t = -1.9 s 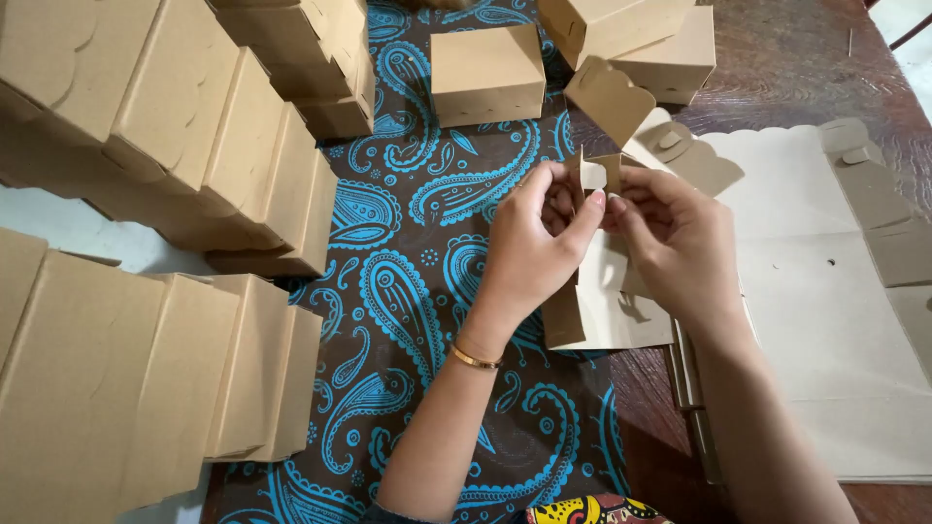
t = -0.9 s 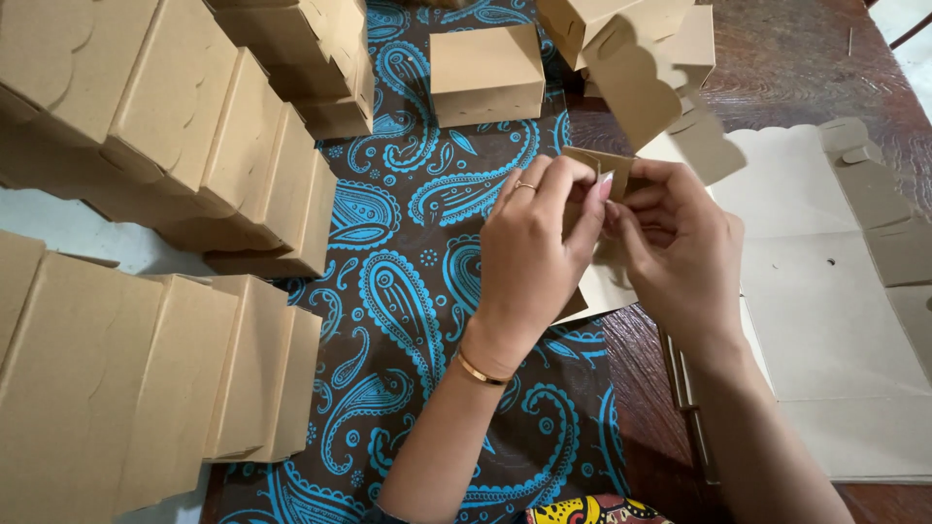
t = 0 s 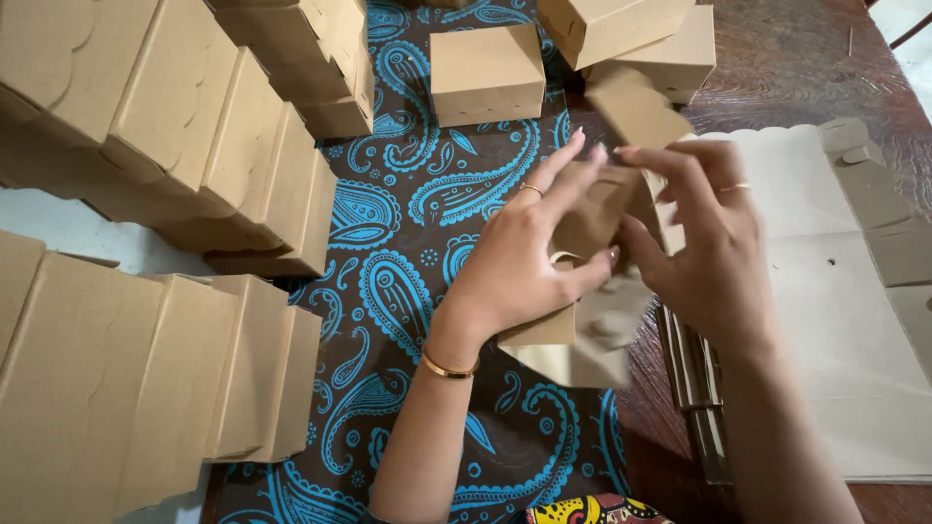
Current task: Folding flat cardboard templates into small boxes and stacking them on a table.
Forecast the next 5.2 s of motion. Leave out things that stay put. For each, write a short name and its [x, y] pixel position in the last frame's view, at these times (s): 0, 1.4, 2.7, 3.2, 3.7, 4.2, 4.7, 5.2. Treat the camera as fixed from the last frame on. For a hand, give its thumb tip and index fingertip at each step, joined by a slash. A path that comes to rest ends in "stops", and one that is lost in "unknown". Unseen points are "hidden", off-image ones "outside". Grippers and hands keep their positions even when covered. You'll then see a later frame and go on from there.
brown cardboard folding box: [604, 240] [531, 203] [584, 291] [586, 297] [586, 290] stops
left hand: [610, 261]/[607, 151] [480, 175]/[496, 159] [596, 211]/[607, 164] [609, 211]/[619, 165] [600, 216]/[615, 163] [611, 220]/[623, 168] [627, 217]/[633, 169] [623, 242]/[648, 181]
right hand: [635, 218]/[627, 156] [614, 224]/[648, 194] [636, 190]/[641, 199] [630, 188]/[650, 209] [636, 189]/[655, 205] [633, 189]/[656, 209] [646, 181]/[664, 198] [634, 200]/[653, 149]

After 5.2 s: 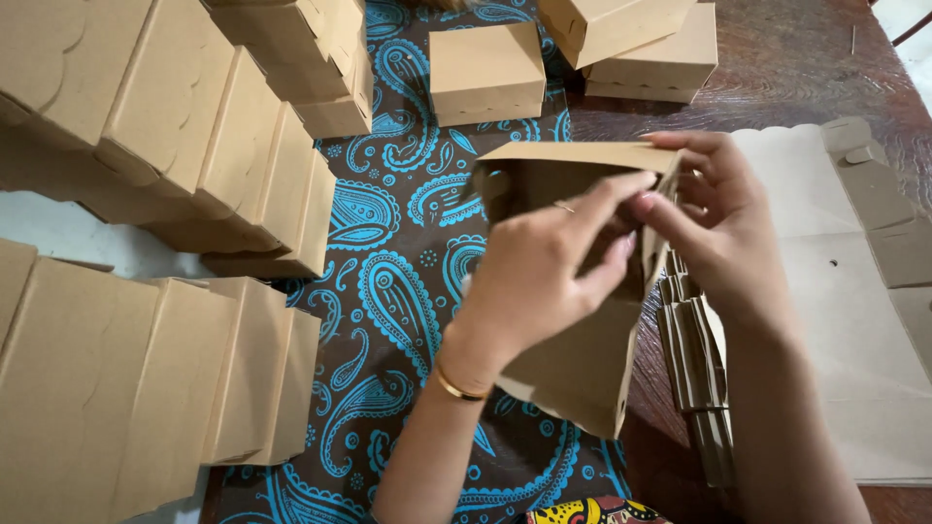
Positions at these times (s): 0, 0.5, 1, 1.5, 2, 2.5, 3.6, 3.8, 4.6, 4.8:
brown cardboard folding box: [590, 291] [640, 276] [637, 277] [612, 277] [608, 277] [613, 277] [590, 232] [627, 189] [625, 210] [603, 215]
left hand: [622, 243]/[648, 182] [571, 197]/[535, 127] [635, 277]/[608, 127] [620, 190]/[609, 184] [618, 193]/[601, 202] [618, 185]/[628, 122] [500, 157]/[500, 102] [527, 213]/[493, 144] [562, 204]/[522, 163] [545, 208]/[516, 136]
right hand: [634, 200]/[653, 149] [735, 146]/[720, 150] [693, 169]/[688, 199] [661, 184]/[658, 161] [629, 203]/[634, 170] [634, 234]/[631, 163] [692, 228]/[698, 178] [685, 230]/[671, 173] [724, 157]/[708, 139] [700, 169]/[685, 133]

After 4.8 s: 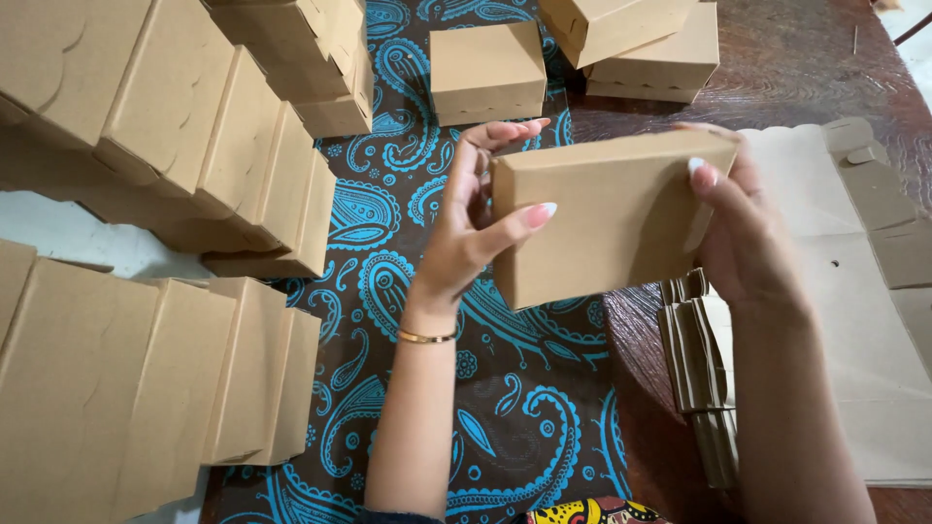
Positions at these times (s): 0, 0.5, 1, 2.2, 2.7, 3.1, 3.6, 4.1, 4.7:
brown cardboard folding box: [604, 215] [542, 291] [470, 31] stops
scalloped cardboard box template: [830, 284] [830, 284] [830, 284] [816, 284] [820, 282] [750, 280] [567, 275] [538, 282] [529, 288]
left hand: [547, 209]/[518, 137] [440, 169]/[432, 129] [383, 132]/[355, 97] [742, 393]/[745, 305] [707, 432]/[718, 343] [725, 413]/[724, 332] [482, 290]/[476, 242] [479, 422]/[483, 384] [481, 420]/[470, 336]
right hand: [703, 170]/[687, 134] [604, 236]/[597, 222] [634, 237]/[609, 201] [732, 328]/[745, 322] [864, 359]/[845, 348] unknown

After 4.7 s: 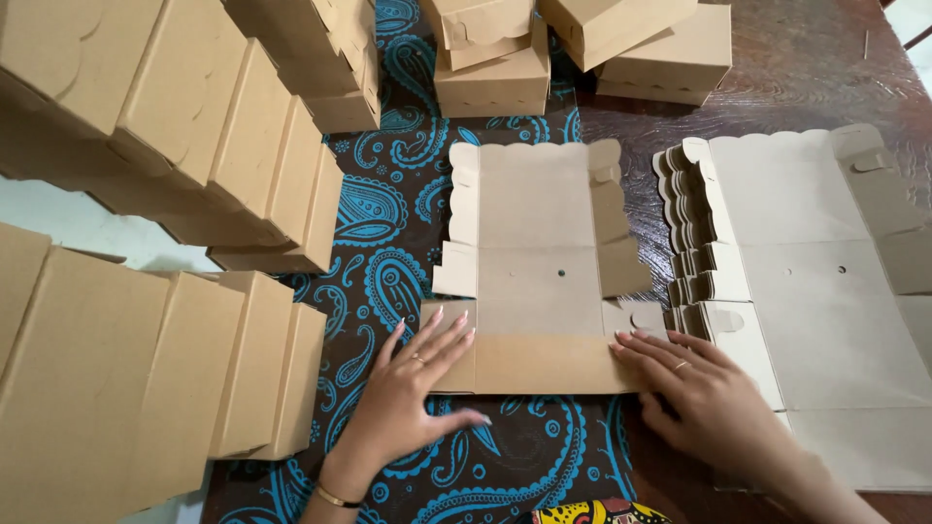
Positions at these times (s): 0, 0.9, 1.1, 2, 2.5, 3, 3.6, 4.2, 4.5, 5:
scalloped cardboard box template: [540, 284] [533, 309] [533, 311] [517, 266] [556, 299] [585, 304] [571, 303] [560, 297] [553, 287] [550, 286]
left hand: [486, 416]/[475, 332] [439, 396]/[462, 328] [441, 360]/[446, 337] [443, 212]/[407, 181] [520, 291]/[548, 256] [573, 287]/[559, 252] [513, 240]/[520, 194] [453, 211]/[511, 201] [467, 209]/[473, 162] [537, 446]/[539, 342]
right hand: [646, 394]/[614, 349] [645, 374]/[609, 330] [660, 352]/[642, 330] [572, 328]/[542, 277] [620, 303]/[606, 250] [637, 255]/[657, 251] [681, 195]/[676, 191] [694, 203]/[646, 187] [617, 233]/[630, 145] [614, 360]/[604, 299]

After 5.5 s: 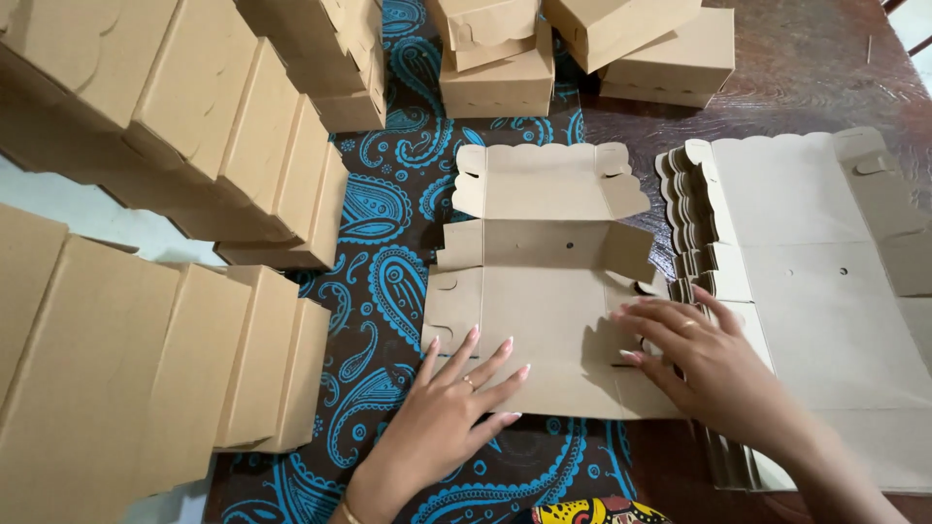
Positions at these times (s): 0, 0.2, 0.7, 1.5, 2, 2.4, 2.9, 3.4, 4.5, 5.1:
scalloped cardboard box template: [546, 284] [547, 288] [540, 280] [540, 276] [539, 270] [557, 291] [544, 304] [544, 308] stops
left hand: [517, 420]/[528, 372] [514, 433]/[526, 375] [500, 421]/[499, 358] [528, 398]/[428, 322] [547, 432]/[526, 344] [538, 417]/[538, 384] [547, 406]/[445, 309] [552, 460]/[534, 344] [510, 363]/[487, 301] [549, 403]/[491, 303]
right hand: [630, 357]/[619, 319] [621, 320]/[635, 243] [665, 419]/[632, 377] [584, 415]/[665, 302] [552, 435]/[561, 348] [585, 418]/[581, 401] [585, 382]/[641, 293] [566, 461]/[565, 341] [590, 375]/[606, 322] [572, 395]/[613, 296]

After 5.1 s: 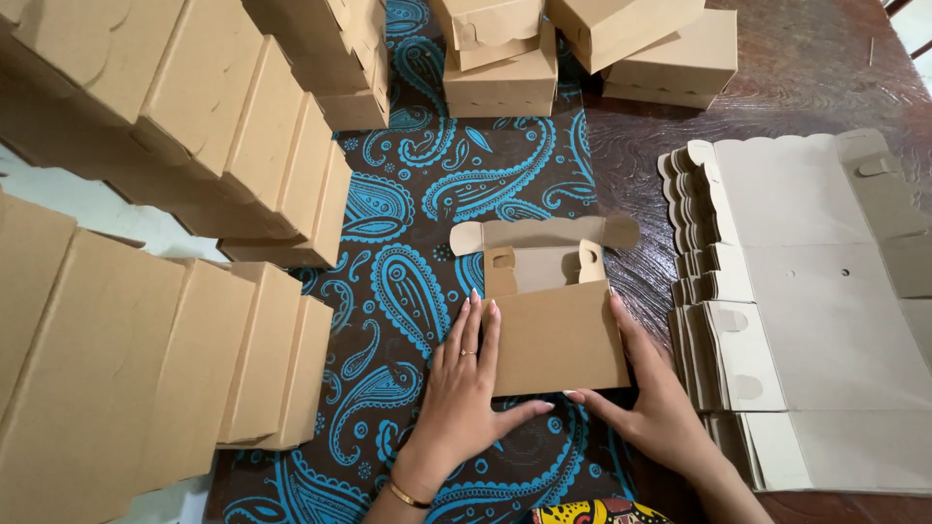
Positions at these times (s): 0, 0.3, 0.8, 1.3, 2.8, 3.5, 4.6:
scalloped cardboard box template: [550, 313] [550, 316] [550, 344] [572, 346] [549, 331] [555, 343] [584, 330]
left hand: [551, 404]/[494, 303] [505, 394]/[502, 310] [518, 389]/[502, 327] [507, 354]/[497, 306] [502, 374]/[530, 338] [536, 275]/[494, 152] [604, 200]/[605, 180]
right hand: [574, 396]/[616, 297] [600, 400]/[609, 313] [604, 388]/[611, 375] [602, 384]/[609, 325] [646, 396]/[582, 342] [587, 274]/[621, 218] [662, 204]/[677, 219]

